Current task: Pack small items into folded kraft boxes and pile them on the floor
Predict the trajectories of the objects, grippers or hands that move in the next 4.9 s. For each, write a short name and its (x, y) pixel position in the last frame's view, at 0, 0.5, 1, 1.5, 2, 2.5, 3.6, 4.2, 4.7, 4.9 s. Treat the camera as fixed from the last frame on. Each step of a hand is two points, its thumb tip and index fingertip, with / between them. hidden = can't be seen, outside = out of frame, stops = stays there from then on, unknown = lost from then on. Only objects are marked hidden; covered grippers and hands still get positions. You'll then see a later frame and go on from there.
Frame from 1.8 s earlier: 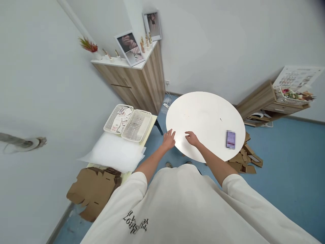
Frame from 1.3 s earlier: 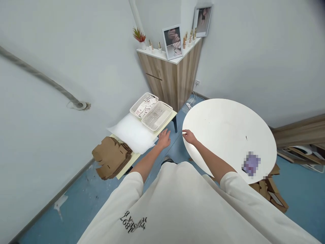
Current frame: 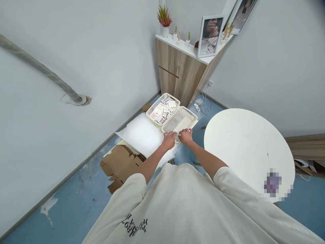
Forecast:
small clear plastic hinged case: hidden (187, 128) (216, 141) (236, 158) (236, 160) stops
left hand: (172, 140)/(177, 133) (183, 132)/(186, 123) (214, 143)/(219, 135) (237, 161)/(241, 155) (238, 164)/(242, 159) (237, 167)/(236, 163) (235, 168)/(235, 161) (238, 161)/(238, 156) stops
right hand: (180, 136)/(179, 135) (190, 128)/(190, 127) (226, 142)/(222, 141) (249, 164)/(245, 160) (245, 167)/(242, 162) (244, 167)/(239, 161) (242, 171)/(240, 165) (246, 167)/(241, 164) stops

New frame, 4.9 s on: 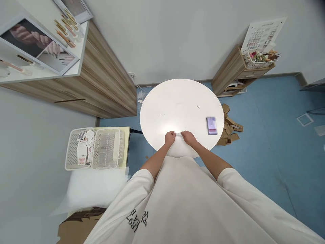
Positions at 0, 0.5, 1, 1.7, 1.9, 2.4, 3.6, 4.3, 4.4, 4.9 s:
small clear plastic hinged case: (178, 135) (178, 134) (178, 133) (177, 133) (177, 131) (177, 127) stops
small card of press-on nails: hidden hidden hidden hidden hidden hidden hidden hidden (89, 134) (82, 135)
left hand: (175, 133)/(176, 133) (175, 134)/(176, 133) (175, 136)/(174, 132) (174, 144)/(174, 139) (175, 141)/(175, 136) (169, 140)/(170, 136) (88, 153)/(89, 148) (90, 138)/(87, 134) (90, 137)/(87, 134) (84, 138)/(78, 134)
right hand: (182, 135)/(180, 135) (185, 136)/(181, 135) (185, 134)/(181, 133) (183, 142)/(181, 140) (182, 140)/(180, 137) (184, 139)/(181, 136) (110, 151)/(109, 151) (109, 143)/(108, 143) stops

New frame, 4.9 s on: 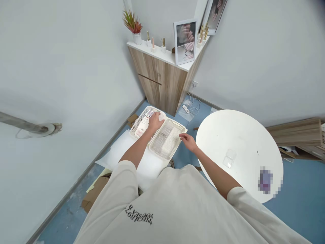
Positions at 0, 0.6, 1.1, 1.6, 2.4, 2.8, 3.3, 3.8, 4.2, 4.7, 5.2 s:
small clear plastic hinged case: (229, 159) (229, 159) (229, 159) (229, 159) (229, 159) (229, 158) (232, 159) (231, 161) (228, 161) (213, 150) (213, 150)
small card of press-on nails: (161, 117) (217, 146) (240, 165) (233, 164) (231, 162) (231, 162) (231, 162) (231, 162) (229, 161) (213, 150) (213, 150)
left hand: (164, 120)/(162, 114) (217, 151)/(215, 145) (243, 158)/(238, 162) (230, 164)/(227, 158) (231, 158)/(227, 153) (231, 155)/(228, 149) (233, 156)/(233, 151) (229, 163)/(230, 160) (223, 170)/(229, 167) (210, 161)/(214, 156) (204, 164)/(211, 156)
right hand: (182, 138)/(179, 136) (222, 151)/(220, 144) (247, 168)/(243, 167) (240, 169)/(237, 167) (241, 164)/(238, 161) (239, 160)/(237, 156) (248, 158)/(241, 156) (243, 166)/(237, 163) (234, 175)/(231, 167) (217, 166)/(216, 156) (216, 172)/(217, 161)

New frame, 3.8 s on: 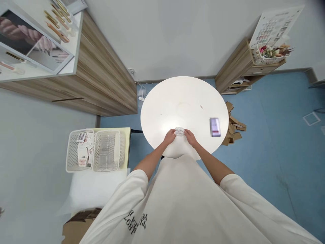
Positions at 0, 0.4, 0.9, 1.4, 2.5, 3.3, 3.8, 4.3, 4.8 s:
small clear plastic hinged case: (179, 131) (179, 131) (161, 131) stops
small card of press-on nails: (179, 132) (179, 131) (161, 131) stops
left hand: (175, 136)/(176, 131) (174, 145)/(179, 137) (159, 144)/(162, 136) (154, 151)/(158, 139) (138, 191)/(138, 182) (120, 198)/(119, 189) (116, 196)/(118, 191) stops
right hand: (185, 132)/(183, 130) (184, 142)/(182, 136) (168, 143)/(166, 135) (167, 150)/(167, 139) (162, 183)/(159, 177) (128, 194)/(127, 189) (122, 195)/(122, 189) stops

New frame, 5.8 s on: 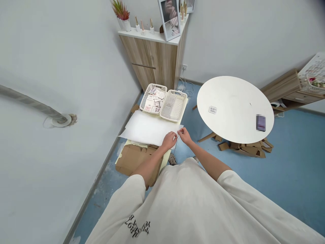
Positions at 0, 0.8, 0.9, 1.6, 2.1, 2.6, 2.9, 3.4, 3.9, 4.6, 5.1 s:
small clear plastic hinged case: (212, 110) (212, 110) (212, 110) (212, 110) (212, 110) (212, 110) (212, 110) (212, 109) (213, 109) (230, 113) (228, 113)
small card of press-on nails: (212, 110) (212, 110) (212, 110) (212, 110) (212, 110) (212, 110) (212, 110) (212, 109) (213, 109) (230, 113) (228, 113)
translucent white foam wrapping sheet: (152, 128) (204, 124) (209, 122) (217, 116) (222, 117) (225, 115) stops
left hand: (176, 138)/(177, 138) (211, 128)/(211, 126) (217, 126)/(216, 123) (225, 126)/(223, 123) (226, 123)/(226, 121) (227, 123)/(227, 121) (223, 121)/(224, 120) (213, 110)/(215, 108) (213, 109)/(216, 107) (231, 114)/(233, 110) (230, 114)/(232, 111)
right hand: (179, 132)/(179, 131) (225, 121)/(223, 118) (231, 118)/(229, 115) (237, 123)/(234, 120) (239, 124)/(236, 121) (233, 121)/(231, 118) (232, 122)/(229, 119) (233, 121)/(230, 118) (236, 124)/(234, 121) stops

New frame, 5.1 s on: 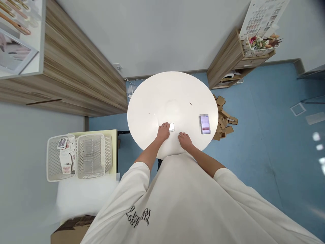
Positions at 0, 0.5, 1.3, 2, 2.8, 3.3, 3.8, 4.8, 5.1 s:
small clear plastic hinged case: (170, 127) (170, 127) (173, 127) (175, 127) (171, 137) (171, 131) stops
translucent white foam wrapping sheet: (171, 124) (171, 124) (172, 124) (173, 123) (171, 130) (170, 128) (173, 131) (171, 131) (169, 130)
left hand: (168, 133)/(171, 126) (167, 137)/(168, 131) (166, 132)/(170, 129) (167, 132)/(171, 127) (169, 143)/(170, 137) (166, 139)/(170, 131) (167, 138)/(171, 130) (167, 142)/(170, 137) (167, 142)/(170, 138)
right hand: (181, 141)/(178, 139) (180, 141)/(177, 138) (179, 128)/(178, 129) (181, 126)/(180, 120) (175, 142)/(172, 139) (173, 130)/(171, 129) (181, 131)/(183, 128) (180, 133)/(180, 130) (173, 133)/(174, 130)

